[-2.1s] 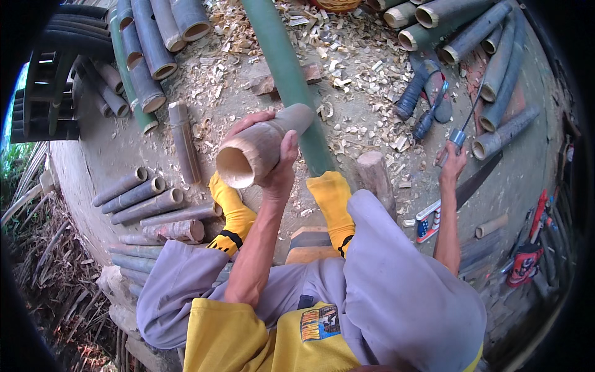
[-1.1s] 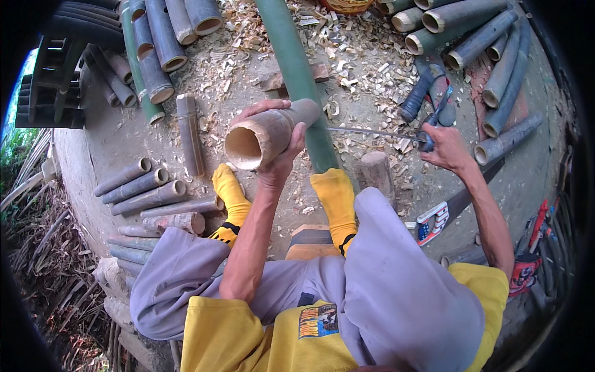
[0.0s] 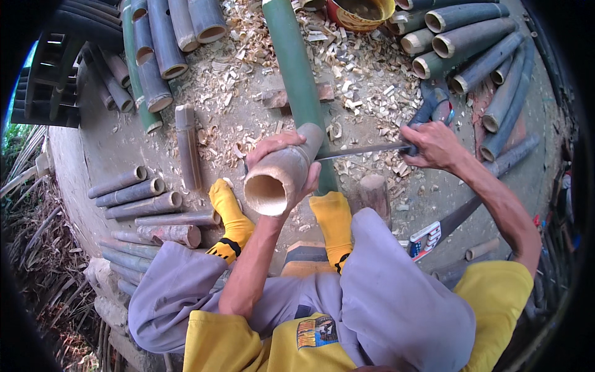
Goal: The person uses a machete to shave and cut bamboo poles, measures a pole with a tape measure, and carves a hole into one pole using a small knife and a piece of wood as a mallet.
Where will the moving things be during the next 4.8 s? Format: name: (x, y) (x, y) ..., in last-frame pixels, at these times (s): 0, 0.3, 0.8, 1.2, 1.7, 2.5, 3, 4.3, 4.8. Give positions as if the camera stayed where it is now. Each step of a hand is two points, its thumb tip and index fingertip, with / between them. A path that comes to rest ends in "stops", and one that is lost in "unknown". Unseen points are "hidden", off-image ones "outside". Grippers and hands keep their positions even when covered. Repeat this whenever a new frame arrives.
short brown bamboo tube: (286, 169) (246, 109) (221, 89) stops
machete: (358, 151) (447, 148) (409, 146) (408, 132) (398, 132) (382, 125) (378, 81) (271, 124) (273, 122)
wooden log mallet: (374, 194) (374, 194) (374, 194) (374, 194) (374, 194) (374, 194) (374, 194) (357, 137) (340, 62)
green bamboo pole: (300, 84) (300, 84) (300, 84) (300, 84) (300, 84) (301, 90) (302, 98) stops
thin gray bamboo tube: (176, 219) (176, 219) (164, 222) (143, 224) (149, 216) stops
left hand: (318, 164)/(282, 142) (245, 93)/(217, 87) (218, 214)/(218, 207) (191, 197)/(187, 191) (251, 151)/(219, 143) (282, 8)/(277, 17) (368, 138)/(353, 102) (238, 134)/(225, 136) (242, 134)/(227, 135)
right hand: (408, 154)/(417, 137) (436, 158)/(445, 146) (405, 185)/(412, 184) (405, 179)/(412, 173) (392, 188)/(408, 164) (379, 182)/(398, 157) (376, 168)/(399, 142) (359, 172)/(377, 117) (347, 135)/(353, 66)

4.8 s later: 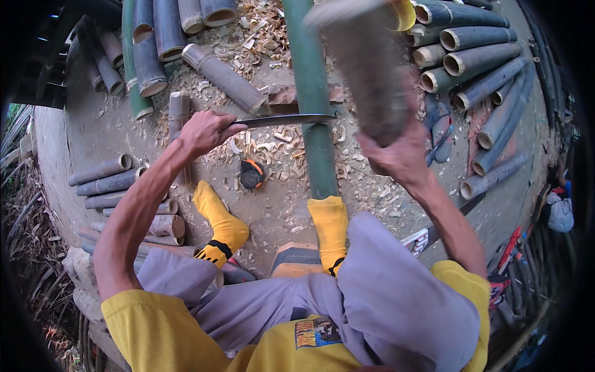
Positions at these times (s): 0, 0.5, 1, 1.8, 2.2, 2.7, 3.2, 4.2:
machete: (277, 120) (277, 123) (266, 130) (276, 156) (272, 164) (273, 157) (273, 156) (275, 170)
wooden log mallet: (364, 70) (329, 102) (334, 127) (370, 165) (360, 172) (336, 182) (342, 258) (344, 177)
left hand: (244, 129)/(225, 129) (248, 132)/(231, 130) (246, 138)/(232, 135) (221, 166)/(217, 156) (221, 172)/(220, 162) (215, 161)/(219, 152) (216, 160)/(221, 149) (230, 190)/(230, 178)
right hand: (361, 143)/(380, 77) (361, 140)/(366, 75) (359, 165)/(354, 109) (365, 202)/(390, 166) (357, 207)/(381, 172) (367, 191)/(349, 171) (356, 221)/(334, 201) (364, 209)/(374, 164)

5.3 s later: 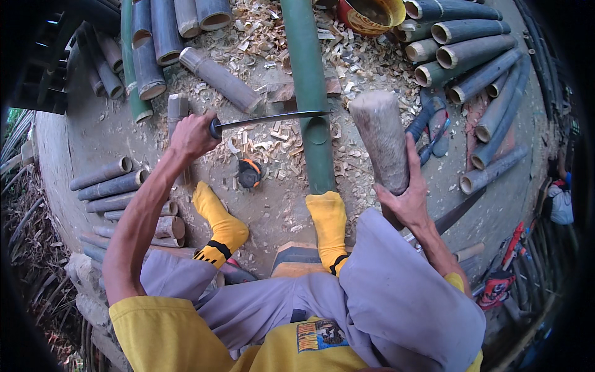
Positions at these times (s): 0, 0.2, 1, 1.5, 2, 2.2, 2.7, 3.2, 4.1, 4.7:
machete: (265, 118) (267, 117) (264, 122) (270, 125) (283, 205) (290, 167) (277, 159) (274, 153) (273, 146) (250, 71)
wooden log mallet: (383, 149) (347, 100) (395, 42) (316, 84) (389, 121) (388, 141) (379, 160) (373, 161) (325, 166) (384, 126)
left hand: (214, 134)/(209, 126) (216, 132)/(211, 125) (215, 138)/(213, 132) (220, 141)/(217, 134) (235, 176)/(237, 172) (235, 172)/(236, 162) (222, 162)/(220, 154) (220, 158)/(217, 150) (214, 153)/(215, 142) (220, 133)/(217, 124)
right hand: (378, 186)/(408, 134) (364, 153)/(369, 98) (364, 67)/(390, 8) (344, 141)/(339, 81) (383, 138)/(407, 91) (383, 157)/(407, 111) (375, 180)/(397, 135) (371, 187)/(391, 141) (355, 186)/(331, 171) (383, 159)/(403, 112)

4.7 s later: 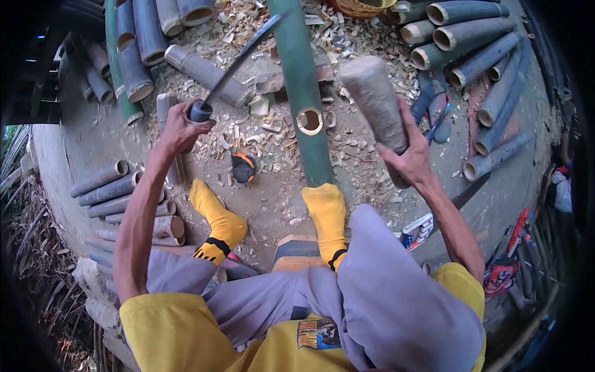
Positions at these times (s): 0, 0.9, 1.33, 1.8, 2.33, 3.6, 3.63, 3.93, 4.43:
machete: (234, 65) (262, 122) (269, 163) (275, 136) (247, 135) (464, 128) stops
wooden log mallet: (377, 113) (365, 134) (376, 140) (352, 168) (330, 151) (359, 166) stops
left hand: (209, 130)/(206, 121) (217, 142)/(209, 135) (214, 156)/(215, 145) (218, 149)/(220, 137) (224, 150)/(224, 141) (303, 182)/(298, 171) (304, 181)/(299, 170) (324, 177)/(320, 164) (329, 173)/(327, 162)
right hand: (379, 148)/(399, 98) (376, 161)/(381, 102) (377, 171)/(398, 117) (354, 204)/(373, 165) (341, 187)/(355, 146) (442, 155)/(458, 152) (441, 157)/(457, 153) (373, 203)/(383, 188) (393, 241)/(406, 222)

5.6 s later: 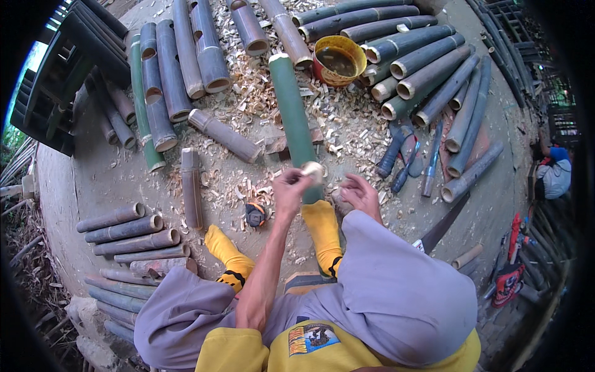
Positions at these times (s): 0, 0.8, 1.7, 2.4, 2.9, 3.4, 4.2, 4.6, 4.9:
carving knife with thick dark handle: (390, 155) (390, 155) (402, 161) (352, 69) (335, 193) (333, 200) (339, 144) (337, 186) (322, 208)
left hand: (309, 176)/(307, 175) (280, 171)/(274, 163) (283, 106)/(267, 104) (269, 90)/(262, 86) (333, 181)/(346, 183) (328, 185)/(341, 197) (301, 171)/(315, 163) (331, 178)/(345, 183) (319, 194)/(325, 205)
right hand: (344, 189)/(343, 180) (379, 140)/(382, 131) (392, 159)/(410, 152) (365, 81)/(361, 66) (362, 201)/(337, 185) (354, 211)/(331, 191) (326, 169)/(321, 165) (351, 189)/(337, 180) (318, 224)/(318, 203)

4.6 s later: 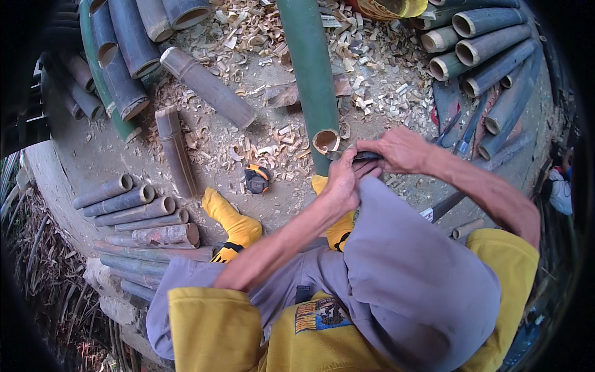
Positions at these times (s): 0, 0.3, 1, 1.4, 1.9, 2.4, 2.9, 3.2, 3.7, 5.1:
carving knife with thick dark handle: (361, 155) (338, 175) (352, 143) (378, 137) (354, 140) (309, 178) (264, 147) (282, 121) (295, 201) (325, 195)
left hand: (355, 144)/(371, 150) (337, 159)/(342, 173) (345, 128)/(360, 127) (341, 140)/(353, 132) (379, 177)/(368, 155) (312, 207)/(302, 202) (254, 160)/(244, 142) (251, 113)/(253, 105) (295, 219)/(285, 208) (331, 220)/(318, 208)
right hand: (378, 162)/(362, 147) (331, 193)/(333, 165) (353, 140)/(349, 126) (365, 149)/(363, 137) (376, 157)/(371, 123) (310, 198)/(299, 193) (279, 156)/(266, 134) (280, 138)/(285, 109) (305, 202)/(288, 192) (322, 207)/(328, 206)

